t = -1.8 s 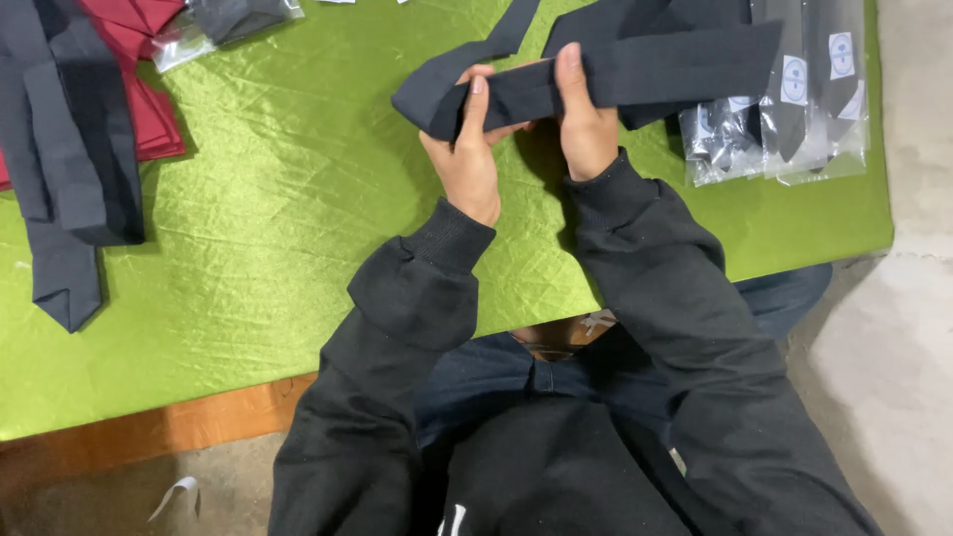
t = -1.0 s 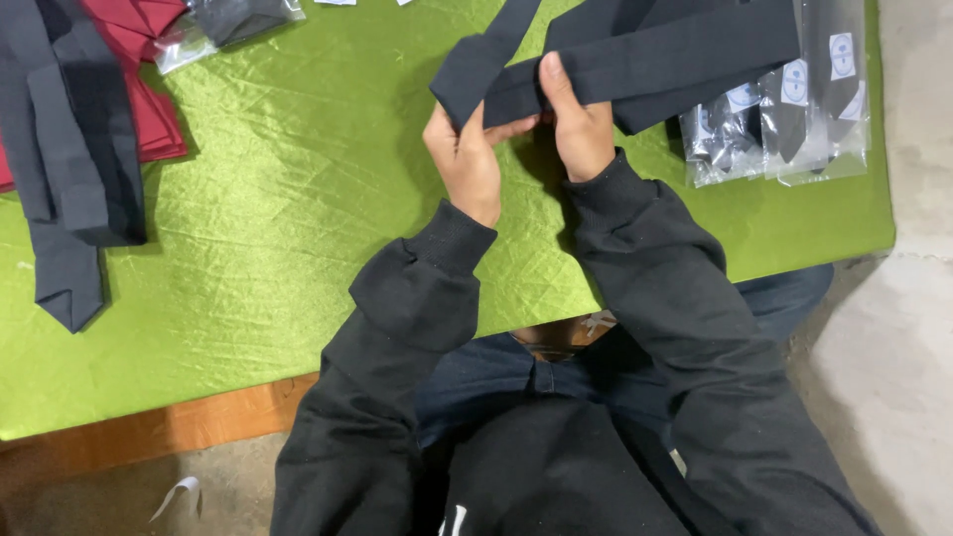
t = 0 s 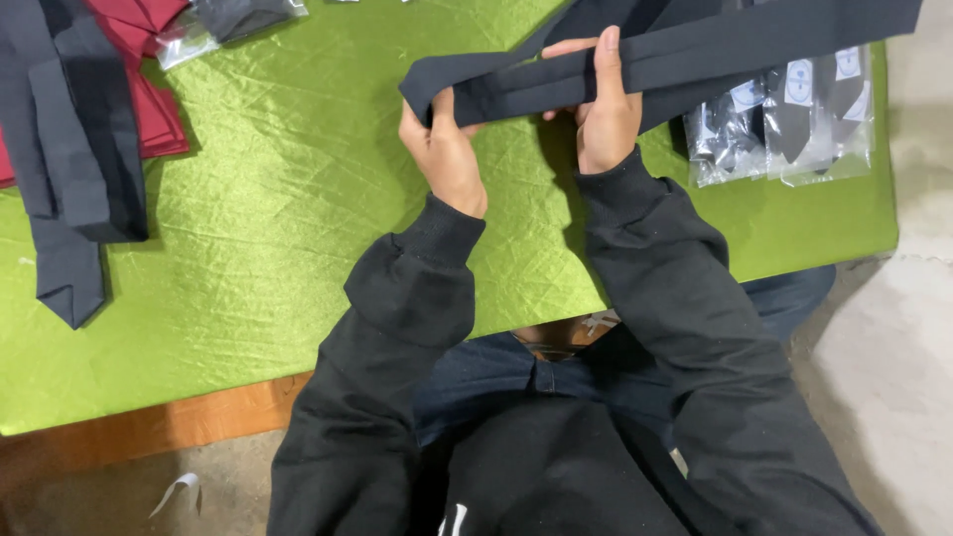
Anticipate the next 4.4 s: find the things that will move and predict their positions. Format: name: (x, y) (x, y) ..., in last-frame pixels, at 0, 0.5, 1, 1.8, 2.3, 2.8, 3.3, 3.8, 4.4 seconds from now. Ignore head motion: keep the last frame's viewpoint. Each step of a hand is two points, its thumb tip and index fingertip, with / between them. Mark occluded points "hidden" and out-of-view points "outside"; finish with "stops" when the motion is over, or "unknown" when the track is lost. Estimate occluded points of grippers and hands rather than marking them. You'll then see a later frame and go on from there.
dark navy necktie: (640, 63) (629, 88) (637, 86) (647, 108) (646, 55) (648, 100) (632, 75) (633, 66) (648, 67)
left hand: (442, 84)/(438, 63) (493, 83)/(521, 95) (476, 86)/(502, 87) (436, 78)/(469, 74) (494, 83)/(532, 65) (517, 92)/(527, 78) (514, 89)/(535, 77) (504, 88)/(540, 96) (512, 91)/(558, 79)
right hand: (613, 37)/(549, 60) (513, 95)/(495, 83) (538, 67)/(507, 84) (508, 97)/(519, 107) (589, 38)/(534, 71) (517, 90)/(513, 96) (536, 65)/(508, 83) (564, 52)/(529, 74) (535, 67)/(532, 50)

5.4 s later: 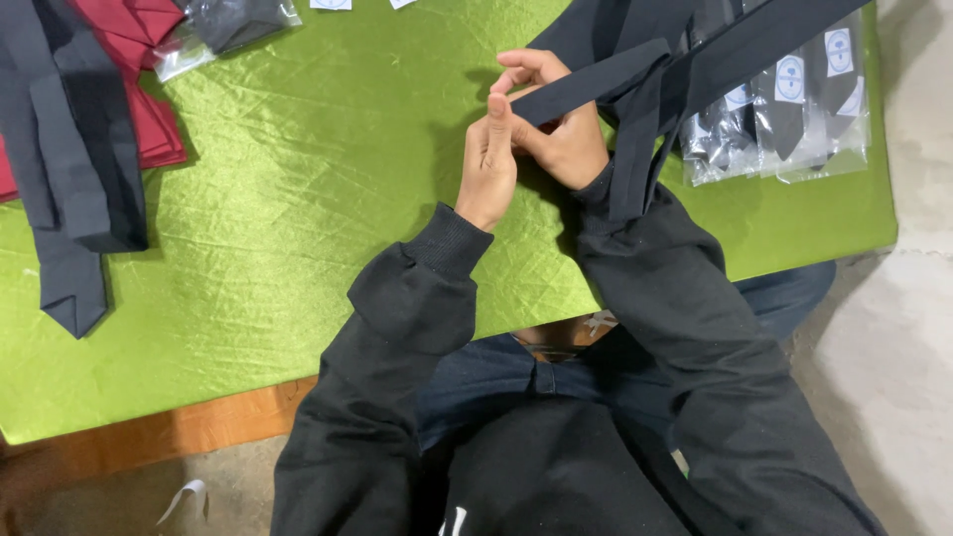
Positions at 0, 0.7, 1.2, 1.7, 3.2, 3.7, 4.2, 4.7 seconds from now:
dark navy necktie: (640, 74) (492, 108) (468, 128) (404, 179) (362, 169) (378, 168) (383, 173) (393, 188)
left hand: (499, 100)/(554, 101) outside/(36, 297) (22, 211)/(64, 209) (499, 117)/(488, 66) (146, 323)/(153, 323) (88, 366)/(122, 351) (130, 352)/(129, 336) (132, 341)/(121, 341)
right hand: (501, 102)/(501, 59) (666, 26)/(610, 28) (531, 79)/(493, 79) (565, 93)/(515, 107) (551, 64)/(572, 57) (606, 17)/(612, 73) (592, 0)/outside (597, 5)/(596, 8)

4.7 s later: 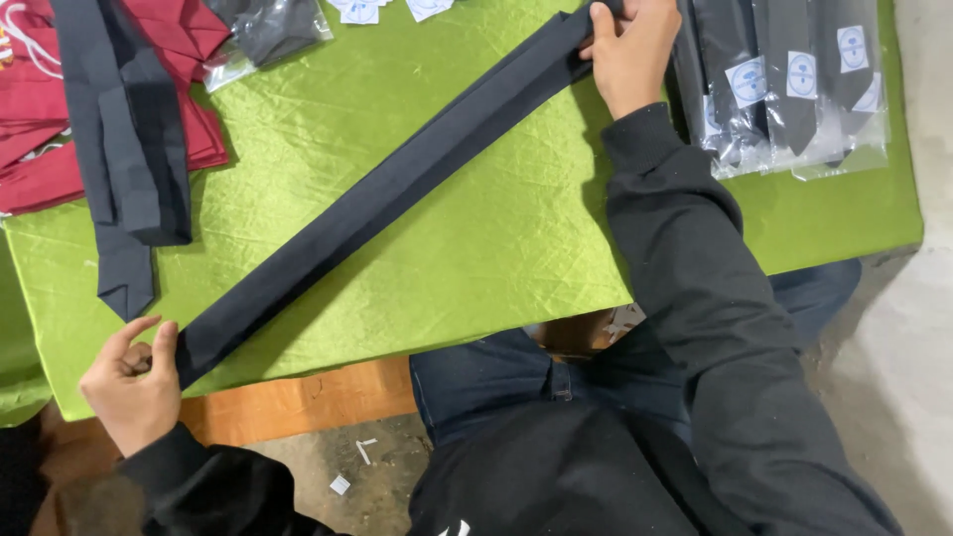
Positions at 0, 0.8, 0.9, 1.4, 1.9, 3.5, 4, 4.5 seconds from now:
dark navy necktie: (402, 179) (405, 170) (404, 168) (397, 176) (379, 176) (368, 186) (375, 183) (369, 188)
left hand: (164, 321)/(154, 321) (217, 314)/(175, 323) (216, 315)/(174, 328) (181, 331)/(141, 327) (161, 319)/(100, 317) (504, 179)/(466, 111) (192, 321)/(149, 300) (143, 380)/(150, 335)
right hand: (596, 0)/(595, 4) outside/(593, 1) outside (593, 12)/(593, 14) (578, 42)/outside (557, 66)/(572, 10) unknown

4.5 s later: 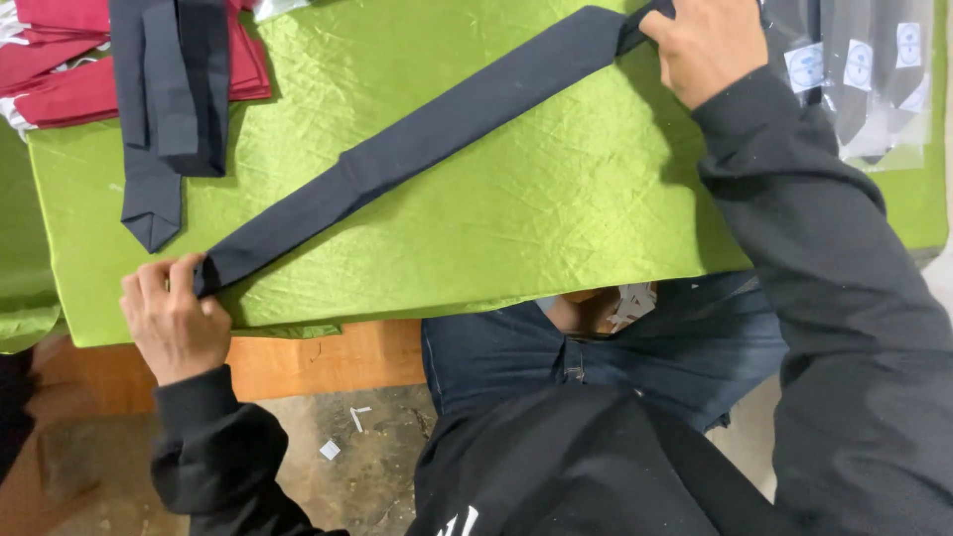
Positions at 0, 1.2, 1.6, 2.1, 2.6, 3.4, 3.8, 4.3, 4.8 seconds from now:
dark navy necktie: (424, 137) (418, 138) (413, 148) (415, 152) (425, 156) (394, 147) (434, 168) (431, 165) (420, 165)
left hand: (174, 308)/(186, 263) (444, 218)/(415, 165) (425, 222)/(413, 182) (200, 277)/(161, 267) (205, 277)/(162, 270) (138, 305)/(142, 301) (191, 280)/(172, 271) (185, 281)/(160, 263) (169, 288)/(149, 271)
right hand: (685, 27)/(658, 26) (462, 192)/(436, 143) (624, 44)/outside (625, 28)/outside (625, 40)/(627, 11) (642, 13)/(657, 3) (681, 79)/(662, 51) (683, 54)/(672, 18) (707, 35)/(689, 19)

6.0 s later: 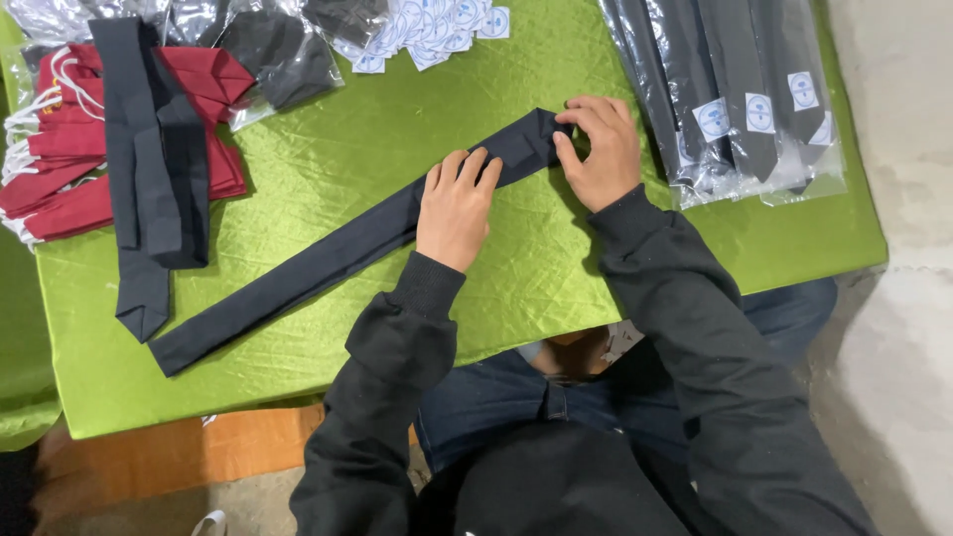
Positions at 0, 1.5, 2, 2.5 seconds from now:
dark navy necktie: (365, 238) (372, 234) (397, 220) (440, 191)
left hand: (473, 193)/(495, 161) (171, 353)/(129, 364) (250, 298)/(197, 272) (356, 255)/(353, 223)
right hand: (561, 131)/(562, 122) (565, 129)/(560, 126) (432, 253)/(424, 219) (500, 146)/(501, 135)

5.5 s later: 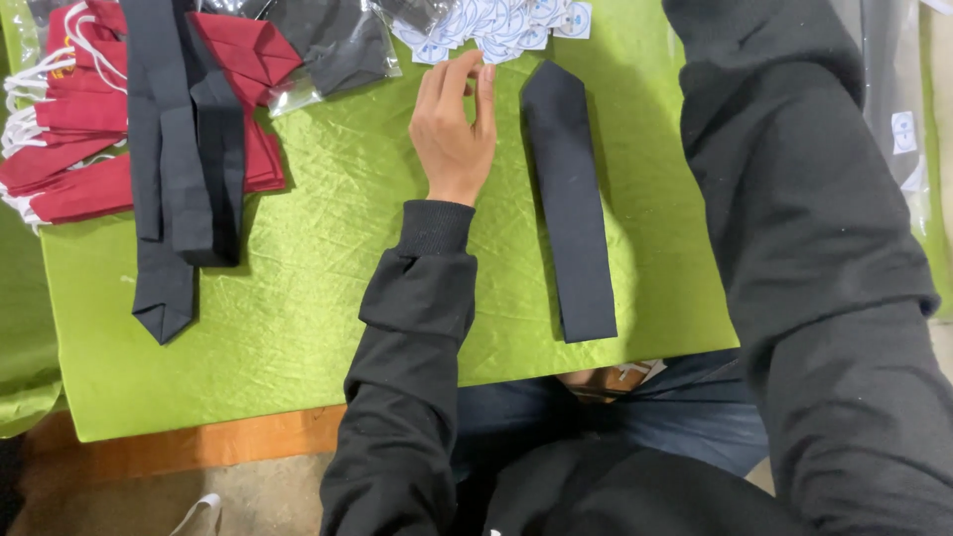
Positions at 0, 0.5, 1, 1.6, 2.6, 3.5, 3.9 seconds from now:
clear plastic sleeve: hidden hidden (541, 77) (483, 31) (502, 42) (497, 16) (498, 17)
white label with blue logo: hidden hidden hidden (627, 30) (559, 123) (569, 121) (561, 126)
left hand: (486, 71)/(483, 60) (511, 71)/(506, 46) (526, 81)/(467, 15) (474, 61)/(427, 12) (557, 103)/(546, 69) (480, 71)/(472, 92) (485, 65)/(447, 37)

